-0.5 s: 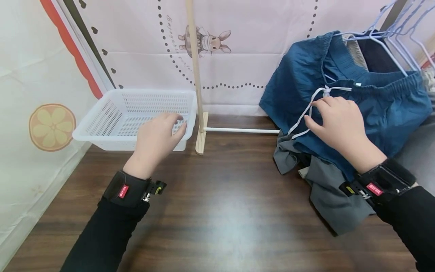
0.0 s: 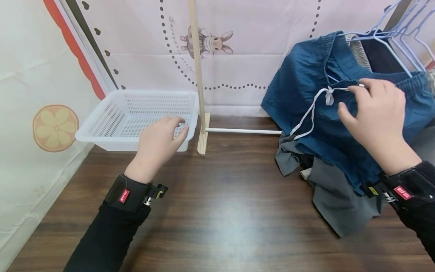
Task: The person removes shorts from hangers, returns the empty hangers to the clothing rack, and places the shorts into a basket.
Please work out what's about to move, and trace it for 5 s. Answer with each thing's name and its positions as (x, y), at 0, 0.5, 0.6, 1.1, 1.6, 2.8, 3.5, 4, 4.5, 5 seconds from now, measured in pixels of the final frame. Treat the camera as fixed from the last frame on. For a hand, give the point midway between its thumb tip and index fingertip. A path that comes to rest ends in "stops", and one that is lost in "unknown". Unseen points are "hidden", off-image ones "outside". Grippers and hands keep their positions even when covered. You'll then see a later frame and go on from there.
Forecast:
blue shorts with white drawstring: (333, 115) (333, 115) (333, 115) (338, 117) (335, 115) (306, 102) (290, 99) (282, 107) (283, 120) (280, 126)
light blue wire hanger: (377, 48) (377, 48) (377, 48) (377, 49) (373, 50) (336, 36) (321, 31) (309, 51) (299, 74) (287, 89)
left hand: (177, 125) (179, 128) (178, 128) (179, 129) (181, 131) (183, 132) (191, 130) (194, 125) (195, 118) (200, 108)
right hand: (339, 95) (376, 79) (381, 78) (405, 75) (396, 80) (365, 61) (352, 58) (346, 75) (339, 93) (334, 106)

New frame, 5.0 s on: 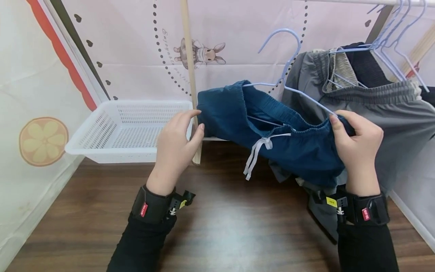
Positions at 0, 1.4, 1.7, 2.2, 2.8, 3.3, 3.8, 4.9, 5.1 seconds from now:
blue shorts with white drawstring: (273, 136) (268, 160) (267, 160) (266, 161) (265, 163) (262, 167) stops
light blue wire hanger: (279, 98) (251, 133) (250, 134) (253, 132) (245, 137) (255, 142) (263, 145) (279, 134) (280, 134)
left hand: (193, 118) (216, 133) (214, 134) (201, 132) (204, 134) (213, 138) (220, 142) (197, 130) (201, 131)
right hand: (324, 113) (296, 132) (296, 133) (298, 131) (292, 132) (265, 136) (263, 137) (283, 128) (283, 129)

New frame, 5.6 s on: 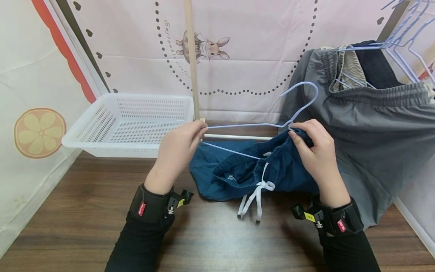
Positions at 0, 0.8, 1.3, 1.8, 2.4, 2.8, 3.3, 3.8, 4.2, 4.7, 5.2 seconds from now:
light blue wire hanger: (276, 136) (252, 124) (240, 117) (234, 110) (229, 107) (232, 110) (236, 112) (240, 111) (250, 106) (273, 89) (280, 68)
left hand: (199, 129) (166, 113) (154, 110) (144, 108) (140, 108) (142, 108) (145, 108) (150, 109) (151, 106) (153, 108) (172, 112)
right hand: (282, 129) (288, 125) (288, 128) (288, 130) (289, 132) (289, 128) (282, 132) (290, 128) (303, 125) (321, 119) (326, 104)

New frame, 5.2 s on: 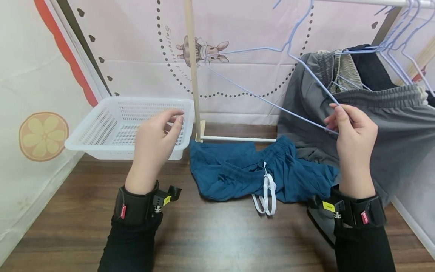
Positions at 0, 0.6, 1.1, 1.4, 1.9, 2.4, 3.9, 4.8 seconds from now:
light blue wire hanger: (279, 72) (282, 50) (270, 55) (268, 58) stops
left hand: (174, 115) (177, 119) (186, 123) (189, 124) (192, 124) (196, 124) (209, 145) (221, 179)
right hand: (323, 106) (313, 88) (301, 85) (299, 88) (297, 91) (297, 94) (288, 124) (271, 152)

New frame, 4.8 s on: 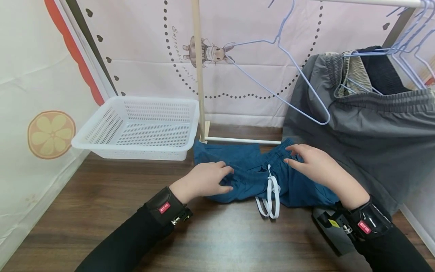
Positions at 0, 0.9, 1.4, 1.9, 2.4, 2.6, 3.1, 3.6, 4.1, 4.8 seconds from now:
blue shorts with white drawstring: (262, 175) (258, 174) (256, 173) (253, 172) (243, 169) (234, 163) (220, 153) (232, 167) (233, 171) (229, 168)
left hand: (224, 181) (218, 182) (212, 160) (202, 134) (193, 120) (185, 114) (191, 114) (224, 144) (233, 166) (225, 176)
right hand: (276, 155) (270, 167) (267, 167) (264, 163) (261, 157) (258, 154) (259, 152) (259, 154) (258, 155) (258, 158)

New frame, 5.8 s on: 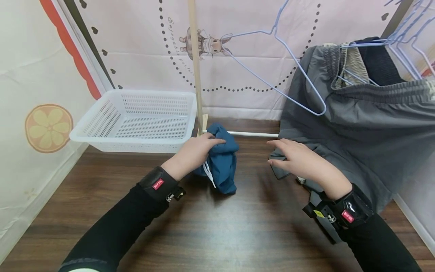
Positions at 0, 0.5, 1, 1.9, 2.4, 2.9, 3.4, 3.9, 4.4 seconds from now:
blue shorts with white drawstring: (219, 160) (217, 151) (208, 124) (162, 86) (161, 95) (163, 109) (172, 116) (178, 119) (182, 121)
left hand: (209, 145) (202, 133) (179, 113) (127, 77) (131, 88) (138, 105) (148, 103) (162, 106) (177, 107)

